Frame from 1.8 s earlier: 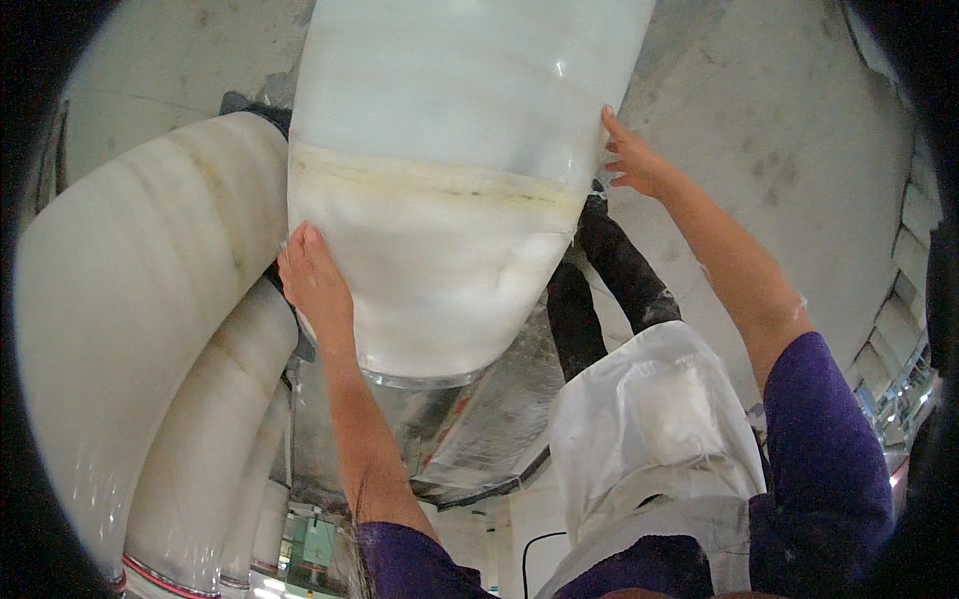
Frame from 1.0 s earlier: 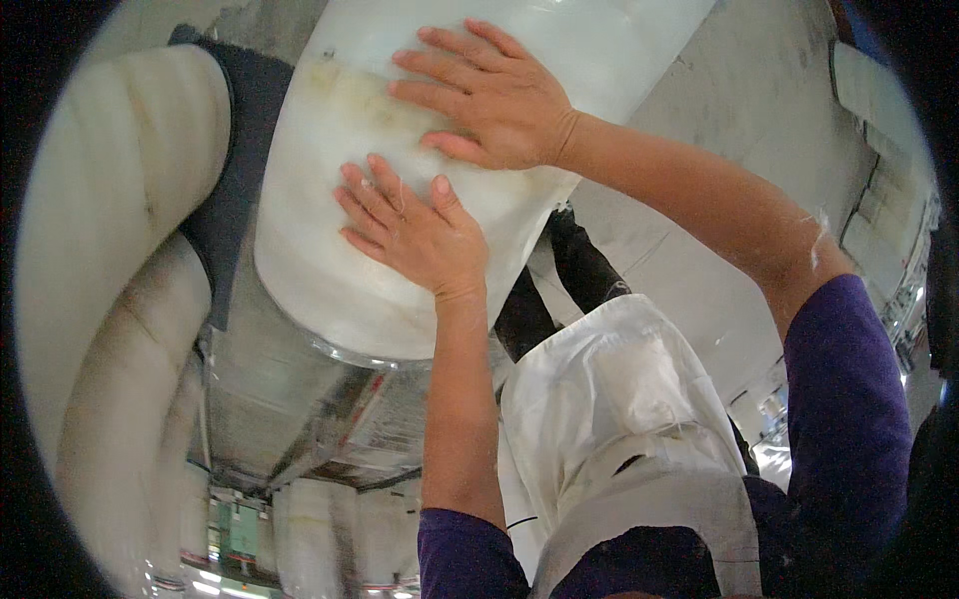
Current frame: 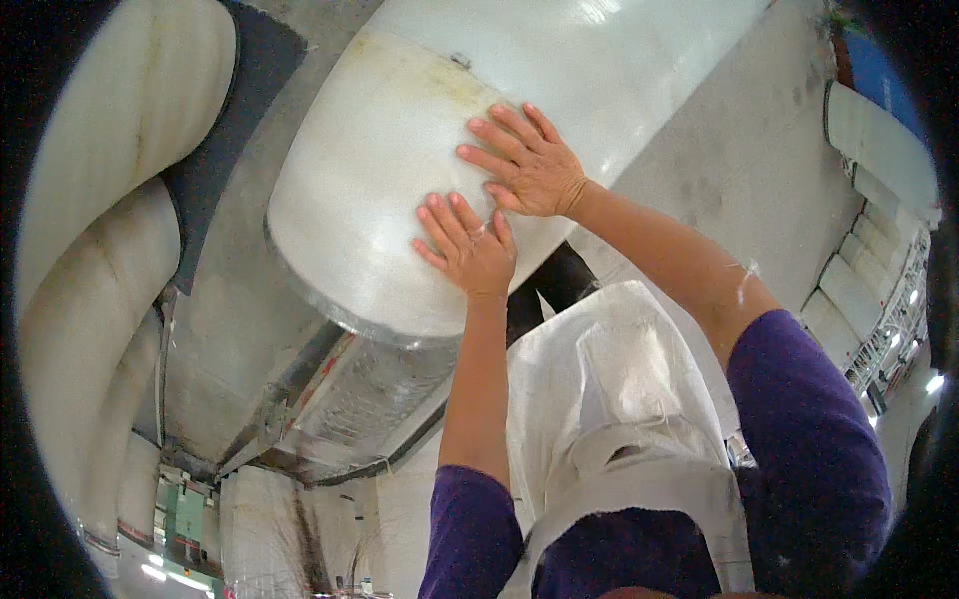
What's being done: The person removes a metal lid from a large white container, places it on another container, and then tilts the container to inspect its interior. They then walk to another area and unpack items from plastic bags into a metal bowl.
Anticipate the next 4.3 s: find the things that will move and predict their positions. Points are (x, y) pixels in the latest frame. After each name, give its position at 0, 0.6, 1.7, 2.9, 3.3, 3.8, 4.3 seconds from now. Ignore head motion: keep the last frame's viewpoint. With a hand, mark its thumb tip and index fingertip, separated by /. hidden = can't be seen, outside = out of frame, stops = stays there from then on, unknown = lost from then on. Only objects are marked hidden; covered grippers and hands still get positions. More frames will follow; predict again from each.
large white can with pink-banded rim: (547, 60) (533, 59) outside (636, 5) stops
left hand: (491, 205)/(441, 186) (495, 207)/(465, 171) (542, 201)/(575, 152) (539, 250)/(525, 223) (657, 148)/(628, 122) (700, 190)/(675, 167) (779, 330)/(764, 315)
right hand: (483, 186)/(452, 152) (488, 199)/(466, 166) (544, 209)/(531, 214) (635, 361)/(630, 366) (710, 295)/(706, 291) (851, 99)/(846, 92) (764, 17)/(756, 21)

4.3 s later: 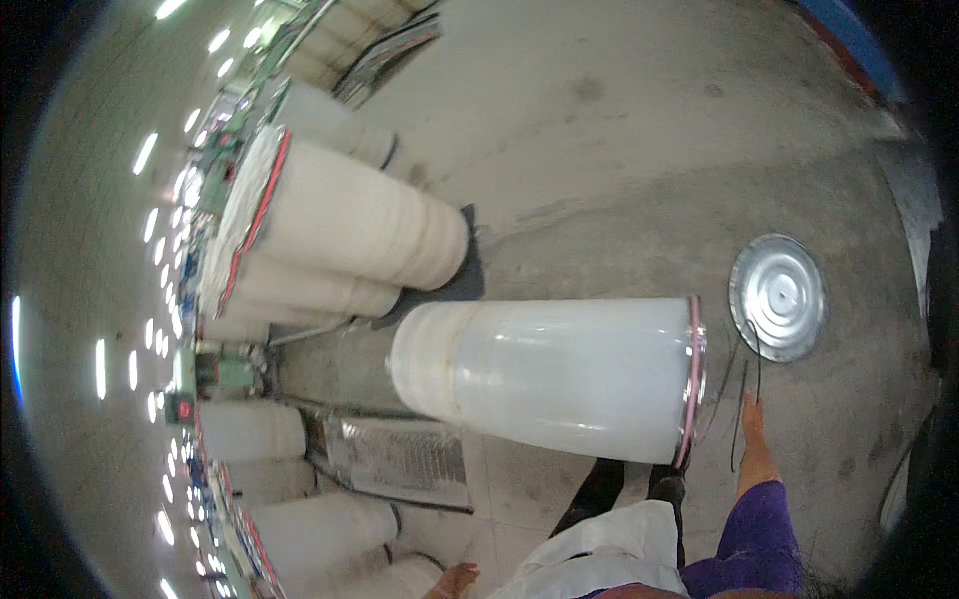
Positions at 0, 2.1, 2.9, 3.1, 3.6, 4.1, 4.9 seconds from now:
large white can with pink-banded rim: (554, 374) (438, 424) (431, 500) (462, 454) stops
large wire coil spring: (743, 392) (380, 504) (343, 580) (348, 595) stops
right hand: (747, 393)/(755, 396) (347, 576)/(347, 552) (711, 512)/(725, 479) (822, 473)/(831, 455) (841, 428)/(843, 424) (812, 364)/(811, 362) (792, 363)/(790, 360)

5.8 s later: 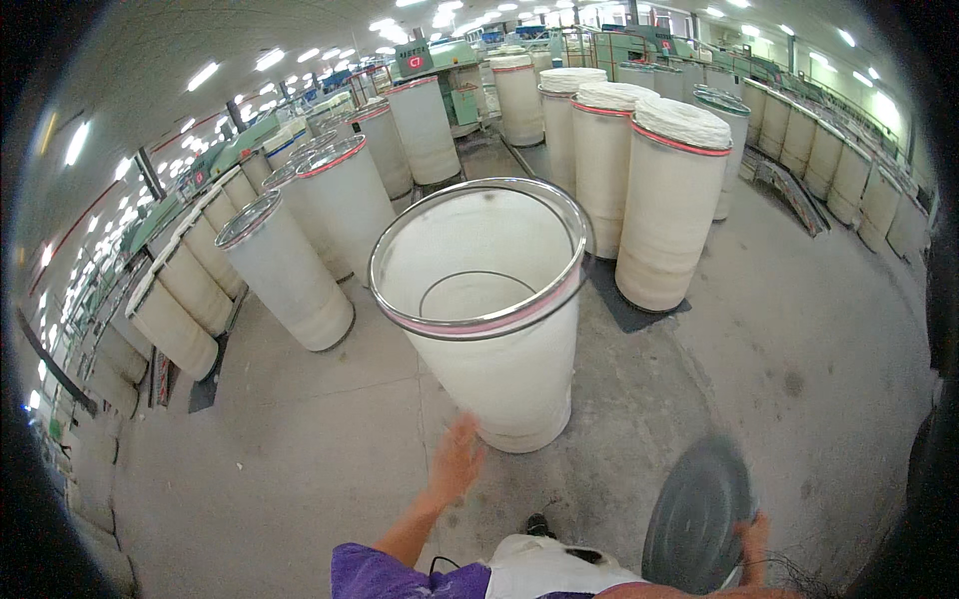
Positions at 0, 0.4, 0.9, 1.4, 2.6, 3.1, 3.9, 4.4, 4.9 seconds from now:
large white can with pink-banded rim: (491, 329) (501, 328) (488, 352) (488, 382) (482, 361) (475, 348) (451, 291) (454, 258) (433, 220)
round metal lid: (698, 517) (733, 186) (531, 209) (466, 225) (467, 242) (469, 257) (418, 206) (415, 220) (409, 170)
left hand: (484, 452)/(472, 419) (459, 350)/(456, 317) (481, 343)/(474, 332) (488, 336)/(480, 335) (448, 332)/(440, 310) (441, 361)/(445, 339) (384, 265)/(383, 254) (364, 271)/(363, 268) (362, 211)/(367, 202)
right hand: (737, 528)/(744, 518) (807, 301)/(804, 294) (567, 240)/(563, 240) (474, 269)/(466, 275) (519, 340)/(505, 340) (547, 319)/(542, 313) (461, 249)/(457, 241) (473, 255)/(472, 259) (441, 203)/(439, 203)

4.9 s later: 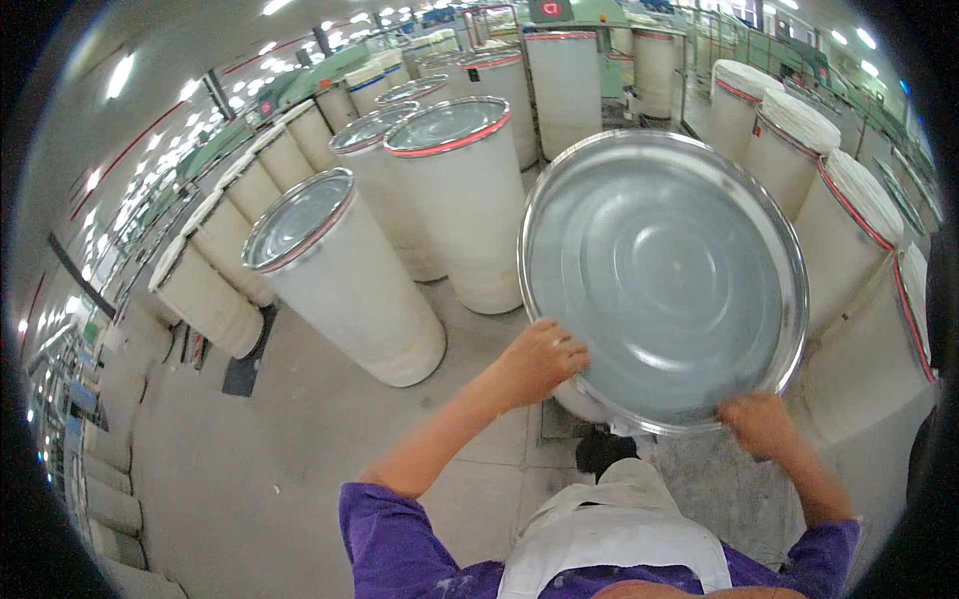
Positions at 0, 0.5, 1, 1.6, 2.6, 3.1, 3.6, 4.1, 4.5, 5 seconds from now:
large white can with pink-banded rim: (644, 337) (593, 195) (586, 154) (570, 137) (556, 120) (558, 108) (550, 102) (550, 102) (550, 102) hidden
round metal lid: (667, 277) (594, 86) (584, 55) (578, 34) (573, 42) (577, 37) (586, 35) hidden hidden hidden
left hand: (568, 379)/(586, 364) (567, 139)/(558, 119) (604, 84)/(585, 67) (600, 56)/(589, 44) (572, 49)/(566, 41) (564, 50)/(561, 39) (608, 70)/(608, 66) (651, 87)/(652, 90) (652, 76)/(654, 80) (663, 80)/(664, 84)
right hand: (733, 425)/(726, 417) (630, 136)/(627, 120) (641, 77)/(637, 58) (634, 62)/(634, 43) (596, 49)/(595, 36) (592, 48)/(591, 34) (662, 103)/(659, 102) (684, 110)/(683, 111) (683, 89)/(683, 94) (692, 90)/(693, 92)

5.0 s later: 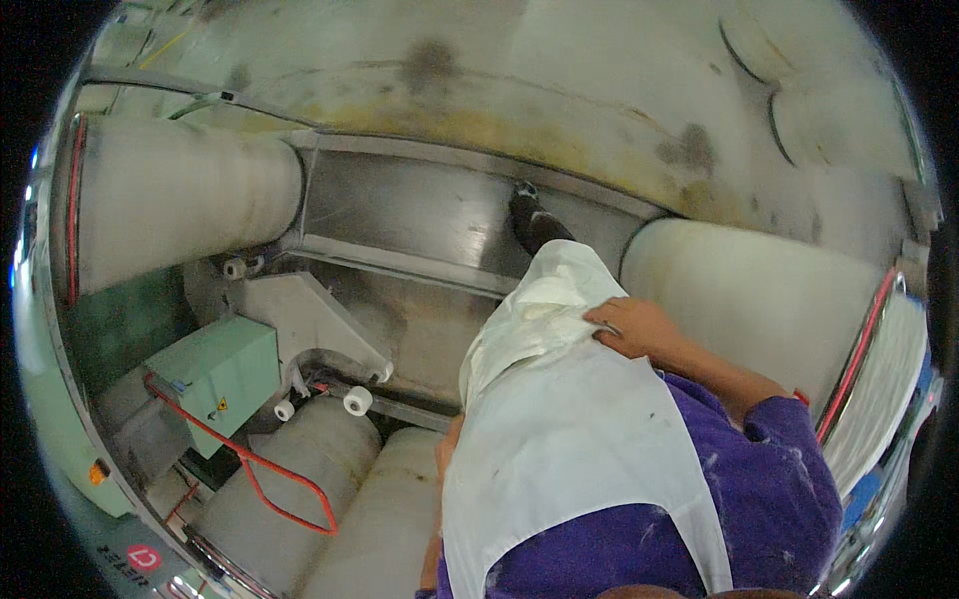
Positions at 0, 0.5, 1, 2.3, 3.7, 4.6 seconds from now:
left hand: (482, 432)/(472, 404) (473, 291)/(462, 270) (388, 187)/(390, 192) (441, 33)/(438, 42) unknown
right hand: (601, 336)/(591, 319) (640, 183)/(620, 168) (650, 122)/(631, 119) outside/(475, 8) unknown

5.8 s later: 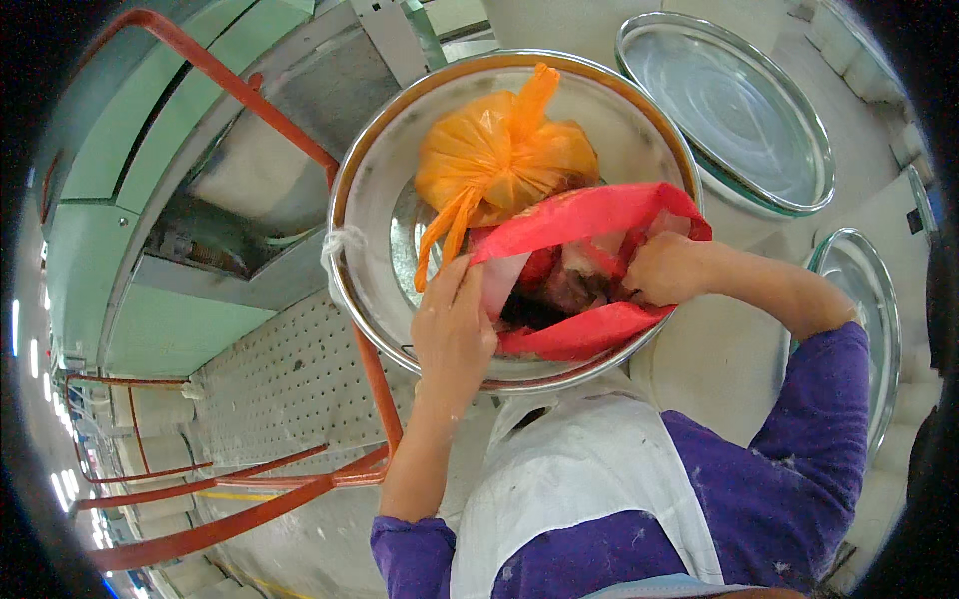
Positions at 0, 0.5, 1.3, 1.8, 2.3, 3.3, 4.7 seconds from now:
red tote bag with yellow lettering: (577, 273) (572, 277) (562, 284) (572, 294) (574, 302) (589, 304) (593, 271)
left hand: (472, 303)/(478, 266) (468, 325)/(483, 278) (458, 320)/(471, 268) (468, 312)/(478, 265) (464, 314)/(474, 267) (457, 310)/(473, 264) (531, 255)/(524, 210)
right hand: (645, 296)/(645, 291) (554, 289)/(539, 275) (596, 296)/(572, 277) (561, 246)/(541, 229) (556, 253)/(537, 235) (550, 350)/(530, 343) (705, 395)/(708, 382)

